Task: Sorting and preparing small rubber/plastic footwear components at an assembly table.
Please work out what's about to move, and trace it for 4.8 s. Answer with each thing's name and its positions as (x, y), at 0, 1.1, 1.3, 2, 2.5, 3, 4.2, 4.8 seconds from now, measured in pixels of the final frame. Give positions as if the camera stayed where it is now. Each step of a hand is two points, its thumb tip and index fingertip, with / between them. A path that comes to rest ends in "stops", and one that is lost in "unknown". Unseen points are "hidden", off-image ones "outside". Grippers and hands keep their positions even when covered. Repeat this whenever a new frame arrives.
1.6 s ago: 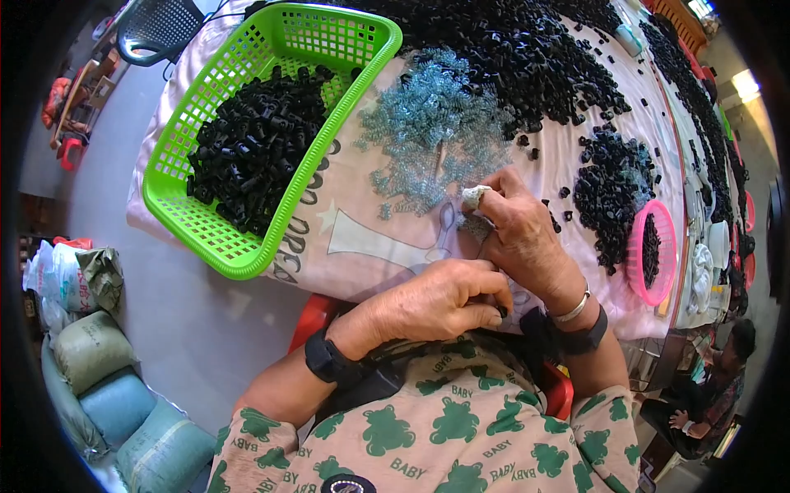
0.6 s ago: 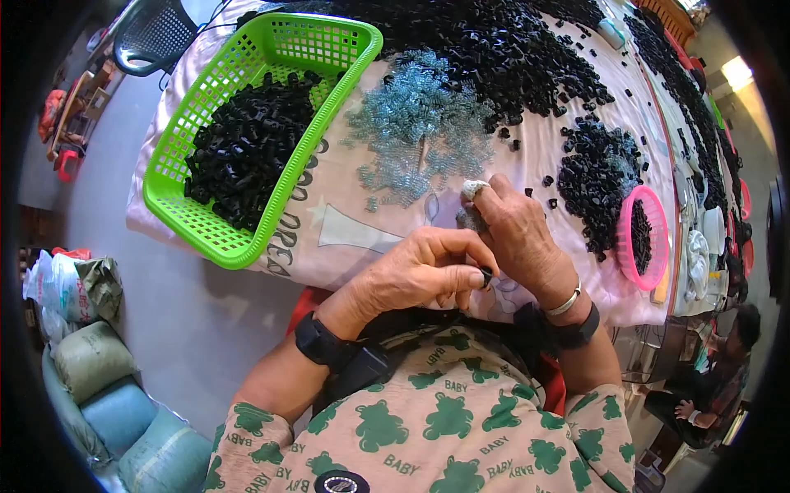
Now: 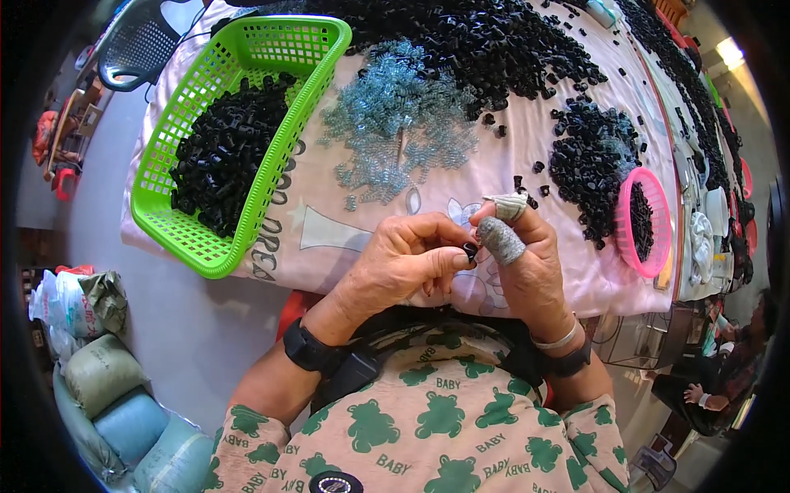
small black plastic housing: (469, 251) (465, 236) (461, 231) (458, 229) (457, 228) (456, 231) hidden (467, 237)
small black plastic cap: (544, 190) (544, 190) (544, 190) (544, 190) (544, 190) (544, 192) (525, 221) (487, 232)
left hand: (464, 256)/(470, 245) (459, 239)/(466, 234) (461, 236)/(465, 229) (451, 234)/(458, 228) stops
right hand: (484, 228)/(474, 217) (478, 270)/(474, 220) (472, 271)/(471, 224) (471, 268)/(473, 221) (567, 215)/(567, 200) (554, 211)/(552, 189) (526, 231)/(531, 212) (496, 235)/(488, 212)

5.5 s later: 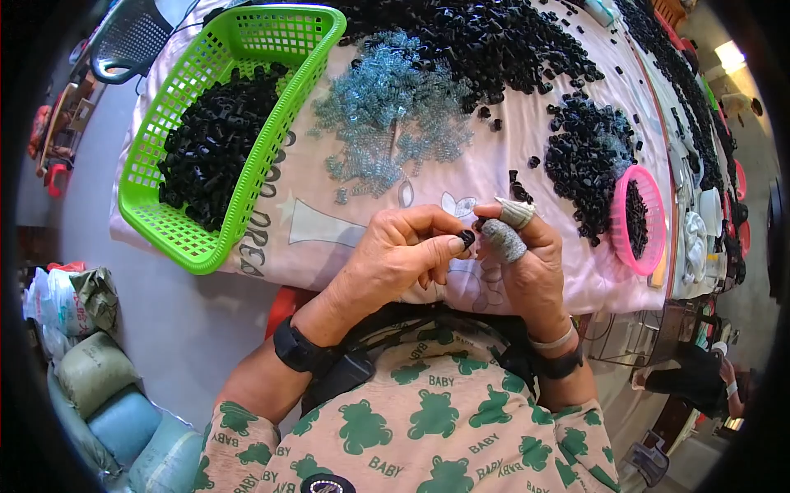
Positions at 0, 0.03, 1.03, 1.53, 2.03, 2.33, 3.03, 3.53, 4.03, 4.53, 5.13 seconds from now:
small black plastic housing: (465, 239) (465, 239) (464, 237) (467, 238) (464, 242) (464, 243) (469, 242) (465, 250) (464, 248) (471, 258) (471, 258)
left hand: (460, 244)/(466, 238) (460, 243)/(466, 237) (461, 240)/(463, 241) (457, 240)/(461, 241) (458, 242)/(460, 241) (457, 240)/(463, 236) (460, 247)/(460, 244) (456, 255)/(453, 258) (456, 256)/(450, 261) (462, 244)/(479, 259) (473, 251)/(475, 249)
right hand: (483, 235)/(477, 210) (483, 235)/(478, 209) (460, 270)/(469, 215) (467, 261)/(472, 211) (471, 261)/(470, 216) (471, 262)/(468, 220) (475, 254)/(480, 221) (466, 263)/(472, 232) (463, 262)/(470, 230) (456, 278)/(473, 228) (462, 272)/(472, 230)

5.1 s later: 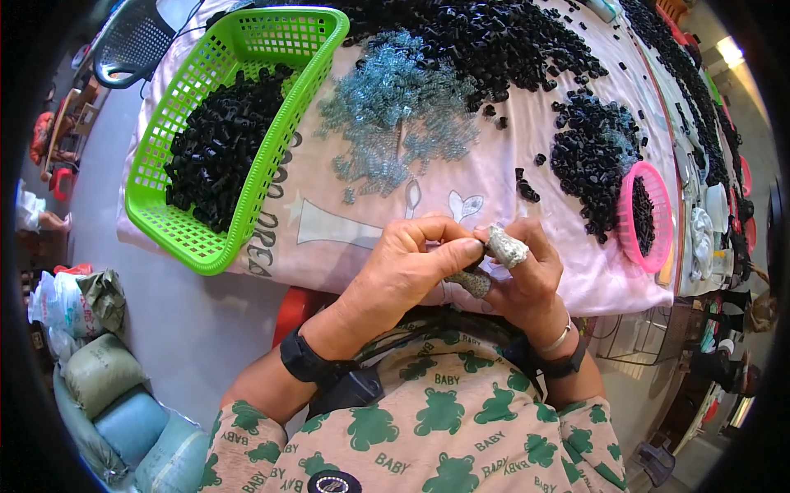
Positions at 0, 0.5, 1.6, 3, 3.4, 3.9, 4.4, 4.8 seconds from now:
left hand: (479, 250)/(481, 247) (471, 252)/(474, 254) (466, 250)/(467, 264) (468, 252)/(466, 267) (475, 253)/(475, 267) (462, 238)/(464, 250) (403, 181)/(421, 191) (454, 217)/(460, 219)
right hand: (469, 271)/(478, 228) (467, 272)/(476, 228) (470, 272)/(482, 249) (465, 280)/(482, 259) (457, 291)/(491, 272) (457, 280)/(477, 246) (460, 266)/(465, 248) (518, 235)/(523, 226)

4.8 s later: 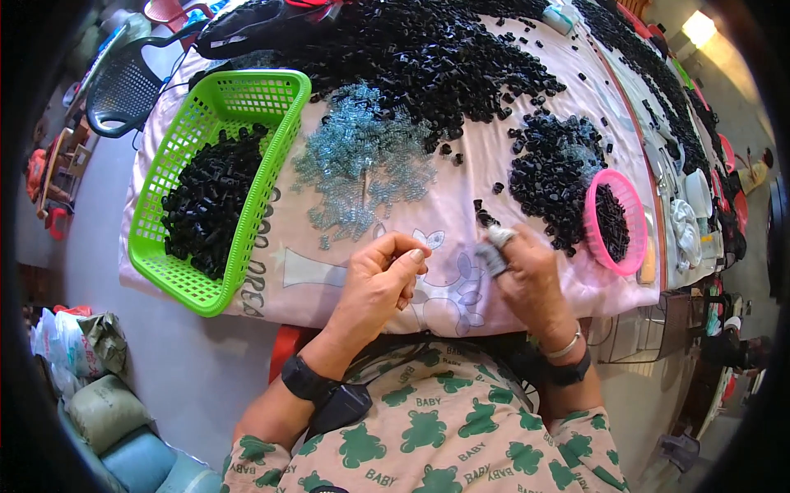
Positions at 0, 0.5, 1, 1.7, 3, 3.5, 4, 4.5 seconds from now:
small black plastic housing: hidden (482, 253) (482, 253) (482, 253) (467, 219) (438, 259) (441, 267) (445, 277)
left hand: (421, 251)/(427, 253) (412, 251)/(421, 249) (413, 252)/(421, 250) (411, 253)/(420, 252) (422, 254)/(433, 254) (423, 263)/(432, 257) (431, 272)/(436, 260) (442, 284)/(450, 277)
right hand: (485, 261)/(488, 252) (515, 258)/(500, 234) (531, 243)/(516, 216) (540, 171)/(527, 155) (467, 233)/(494, 170) (460, 276)/(485, 220) (463, 293)/(449, 257) (468, 284)/(458, 250)

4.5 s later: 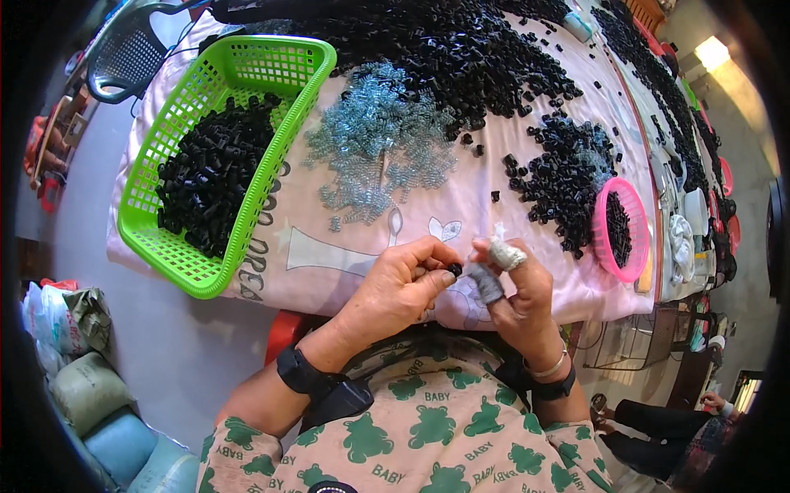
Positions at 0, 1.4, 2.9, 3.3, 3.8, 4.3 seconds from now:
small black plastic housing: (454, 270) (472, 300) (481, 320) (466, 279) stops
left hand: (456, 277)/(463, 270) (458, 303)/(468, 293) (467, 326)/(477, 318) (457, 289)/(464, 277) (456, 280)/(460, 270) (456, 276)/(463, 273)
right hand: (481, 279)/(475, 243) (469, 215)/(441, 175) (446, 239)/(447, 217) (494, 244)/(489, 230) (476, 274)/(474, 251) (476, 272)/(473, 250)

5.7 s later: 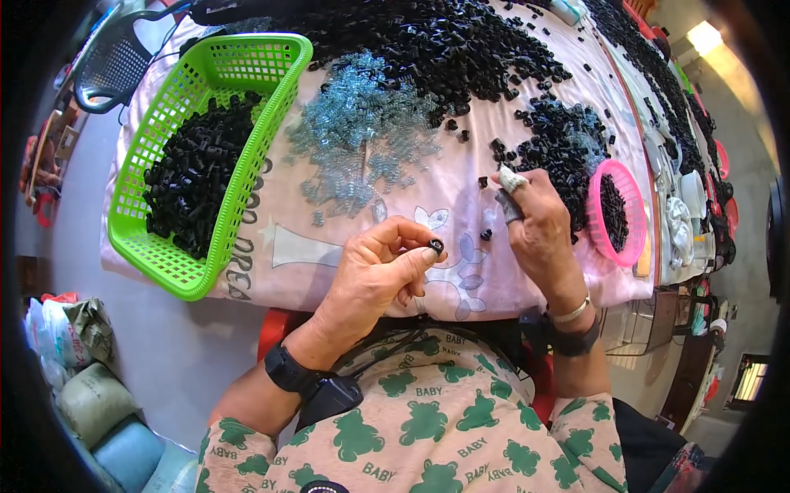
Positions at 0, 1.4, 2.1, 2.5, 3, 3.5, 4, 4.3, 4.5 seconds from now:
small black plastic housing: (436, 246) (441, 249) (443, 252) (427, 260) (432, 259) (436, 258) (441, 265) stops
small black plastic cap: (499, 195) (452, 240) (444, 245) (442, 247) (440, 249) (437, 251) (444, 256) hidden hidden
left hand: (432, 253)/(434, 242) (434, 255)/(436, 244) (436, 256)/(439, 250) (418, 255)/(421, 247) (424, 259)/(431, 253) (431, 258)/(434, 255) (436, 265)/(442, 272) stops
right hand: (516, 203)/(500, 180) (475, 257)/(457, 224) (447, 278)/(448, 235) (441, 270)/(447, 246) (445, 280)/(442, 254) (447, 277)/(447, 242) (450, 274)/(451, 246) (451, 284)/(447, 261) (449, 281)/(446, 259)

